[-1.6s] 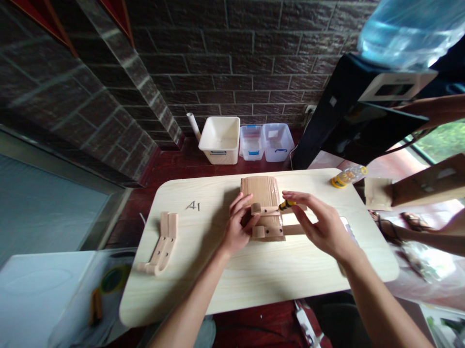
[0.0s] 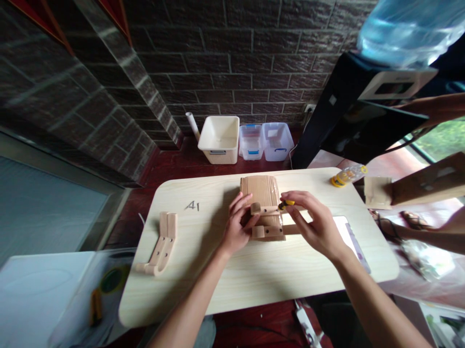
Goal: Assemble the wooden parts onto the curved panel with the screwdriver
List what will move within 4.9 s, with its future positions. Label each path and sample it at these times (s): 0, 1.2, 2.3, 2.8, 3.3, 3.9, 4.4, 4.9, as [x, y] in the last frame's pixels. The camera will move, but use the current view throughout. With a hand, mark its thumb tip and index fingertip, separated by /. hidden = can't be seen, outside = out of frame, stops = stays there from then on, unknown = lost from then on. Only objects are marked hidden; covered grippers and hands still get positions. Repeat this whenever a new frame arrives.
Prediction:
right hand: [291, 210]/[283, 200] [292, 210]/[288, 202] [293, 210]/[287, 203] [294, 207]/[287, 199] [291, 207]/[289, 200] [291, 206]/[291, 198] [291, 205]/[295, 197] [290, 204]/[290, 196]

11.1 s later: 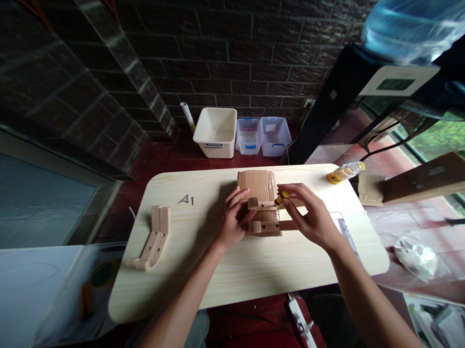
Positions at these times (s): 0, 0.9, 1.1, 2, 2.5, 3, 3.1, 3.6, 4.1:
yellow and black screwdriver: [280, 198] [281, 197] [281, 197] [276, 198] [273, 197] [288, 193] [287, 193] [284, 197] [292, 194]
right hand: [286, 203]/[279, 188] [284, 204]/[279, 192] [284, 204]/[280, 192] [284, 207]/[278, 191] [278, 205]/[273, 190] [295, 200]/[292, 181] [294, 200]/[290, 183] [289, 204]/[284, 191] [298, 196]/[298, 181]

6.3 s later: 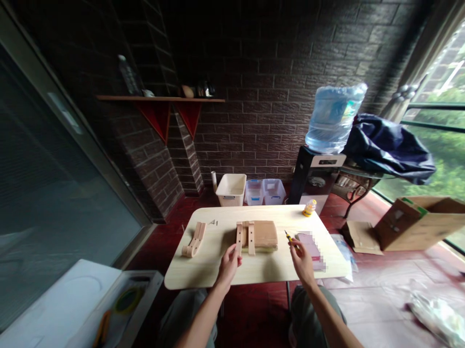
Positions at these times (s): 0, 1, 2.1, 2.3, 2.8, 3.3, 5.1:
left hand: [241, 247]/[238, 245] [233, 244]/[233, 244] [247, 236]/[246, 230] [244, 241]/[244, 239] [237, 241]/[232, 231] [237, 251]/[233, 238] [195, 257]/[198, 250]
right hand: [291, 247]/[290, 244] [287, 250]/[285, 245] [274, 243]/[276, 238] [283, 239]/[284, 234] [267, 240]/[267, 233] [264, 249]/[267, 238] [280, 250]/[280, 249]

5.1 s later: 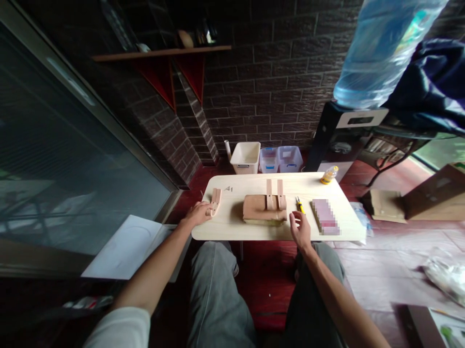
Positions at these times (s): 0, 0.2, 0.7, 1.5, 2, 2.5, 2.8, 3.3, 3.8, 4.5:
loose wooden hook: [216, 201] [217, 201] [247, 189] [253, 195] [250, 194] [249, 193] [248, 193] [247, 191] [247, 190] [247, 194]
left hand: [212, 217]/[213, 211] [212, 218]/[215, 213] [247, 204]/[250, 199] [249, 210]/[248, 198] [250, 211]/[249, 207] [249, 212]/[245, 204] [248, 211]/[244, 205] [248, 210]/[245, 202] [246, 209]/[246, 206] [247, 213]/[247, 209]
right hand: [292, 215]/[292, 214] [292, 217]/[293, 215] [288, 217]/[290, 212] [285, 217]/[287, 211] [283, 218]/[285, 212] [282, 218]/[284, 212] [284, 212]/[286, 205] [281, 208]/[283, 201] [281, 207]/[279, 205] [281, 213]/[280, 208]

